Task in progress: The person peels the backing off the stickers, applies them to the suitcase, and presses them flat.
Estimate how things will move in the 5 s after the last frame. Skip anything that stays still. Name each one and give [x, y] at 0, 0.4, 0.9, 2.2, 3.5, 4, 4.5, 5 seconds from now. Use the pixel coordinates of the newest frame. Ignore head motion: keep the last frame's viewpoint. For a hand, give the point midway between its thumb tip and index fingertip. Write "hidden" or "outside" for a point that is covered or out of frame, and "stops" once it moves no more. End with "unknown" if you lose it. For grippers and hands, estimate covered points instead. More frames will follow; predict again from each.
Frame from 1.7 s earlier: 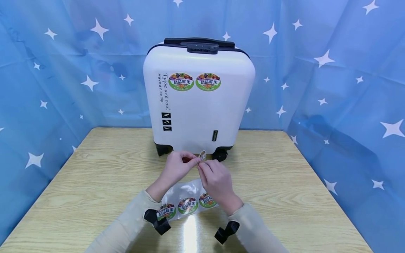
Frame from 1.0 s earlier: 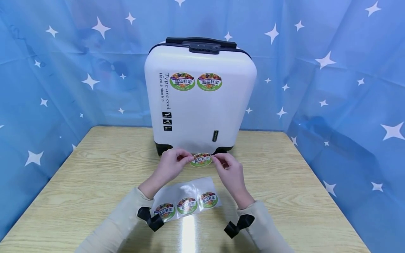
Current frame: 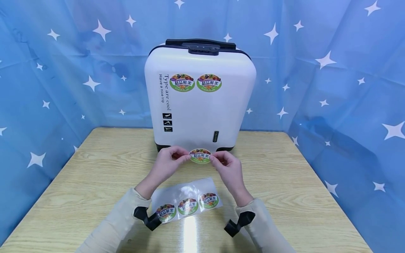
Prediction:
oval fruit sticker: [201, 156] [197, 148] [192, 134] [184, 109] [183, 102] stops
left hand: [194, 157] [191, 148] [186, 134] [178, 109] [177, 102] [176, 102] [173, 104] [189, 96]
right hand: [215, 157] [212, 149] [208, 136] [199, 110] [198, 104] [198, 104] [198, 109] [190, 97]

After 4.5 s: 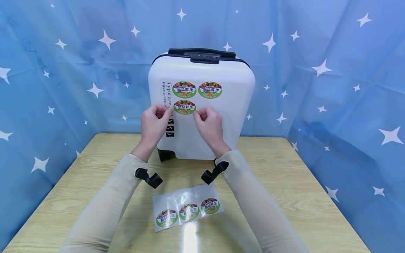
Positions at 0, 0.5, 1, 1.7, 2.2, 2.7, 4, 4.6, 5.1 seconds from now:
left hand: [175, 110] [191, 102] [189, 108] [188, 104] [189, 109] [187, 116] [182, 133] [185, 157] [179, 180]
right hand: [200, 114] [192, 103] [193, 107] [190, 104] [191, 108] [191, 116] [203, 136] [203, 155] [204, 170]

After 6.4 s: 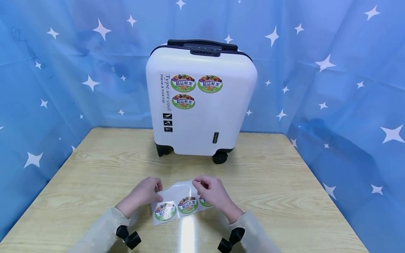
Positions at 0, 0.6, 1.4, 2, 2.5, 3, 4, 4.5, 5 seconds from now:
oval fruit sticker: [165, 212] [178, 193] [194, 182] [198, 178] [196, 177] [192, 176] [195, 175] [196, 177] [197, 180]
glossy white sticker backing sheet: [186, 199] [197, 185] [206, 170] [209, 167] [209, 166] [208, 166] [209, 169] [211, 168] [204, 171]
left hand: [167, 196] [183, 175] [196, 166] [196, 166] [194, 165] [193, 169] [194, 171] [191, 172] [185, 175]
right hand: [198, 183] [194, 183] [196, 178] [200, 172] [197, 174] [195, 176] [194, 177] [197, 181] [201, 182]

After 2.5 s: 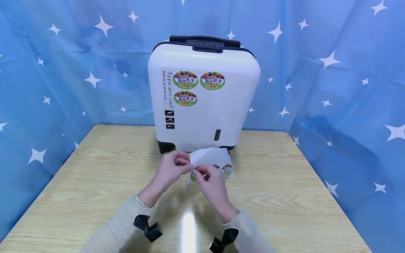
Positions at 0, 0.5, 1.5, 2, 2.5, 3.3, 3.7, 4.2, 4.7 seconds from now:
oval fruit sticker: [197, 174] [194, 174] [197, 172] [198, 175] [199, 177] [204, 182] [202, 171] [201, 167] [200, 164]
glossy white sticker backing sheet: [211, 164] [210, 164] [211, 166] [213, 166] [206, 168] [198, 180] [197, 188] [198, 196] [198, 195]
left hand: [196, 163] [195, 167] [196, 168] [193, 170] [187, 172] [177, 178] [174, 185] [178, 183] [198, 174]
right hand: [199, 172] [197, 173] [196, 174] [199, 178] [203, 180] [213, 178] [215, 174] [213, 171] [211, 169]

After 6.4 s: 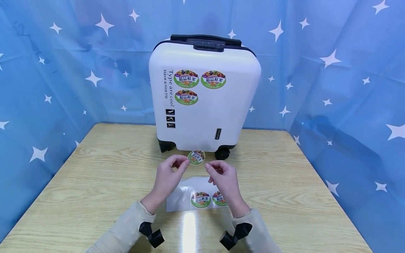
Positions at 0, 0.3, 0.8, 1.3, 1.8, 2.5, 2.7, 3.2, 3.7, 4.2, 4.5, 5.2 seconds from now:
oval fruit sticker: [196, 157] [199, 156] [200, 157] [201, 162] [204, 157] [206, 144] [207, 138] [211, 127] [213, 116] [214, 107] [213, 103] [213, 100]
left hand: [194, 162] [196, 161] [198, 163] [195, 161] [198, 159] [200, 146] [202, 140] [205, 129] [208, 117] [209, 108] [209, 105] [209, 102]
right hand: [211, 164] [213, 161] [215, 161] [217, 166] [220, 160] [222, 147] [223, 141] [227, 128] [229, 116] [230, 108] [229, 104] [228, 101]

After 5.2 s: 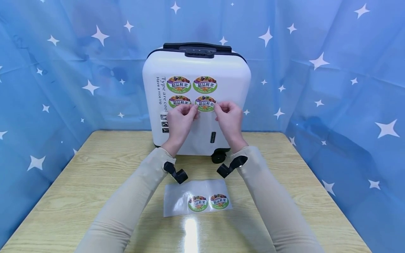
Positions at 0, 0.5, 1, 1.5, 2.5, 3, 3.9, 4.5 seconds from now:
left hand: [202, 106] [202, 105] [200, 106] [206, 103] [200, 112] [206, 107] [204, 120] [202, 129]
right hand: [220, 105] [220, 105] [221, 107] [214, 104] [216, 115] [213, 108] [213, 123] [210, 135]

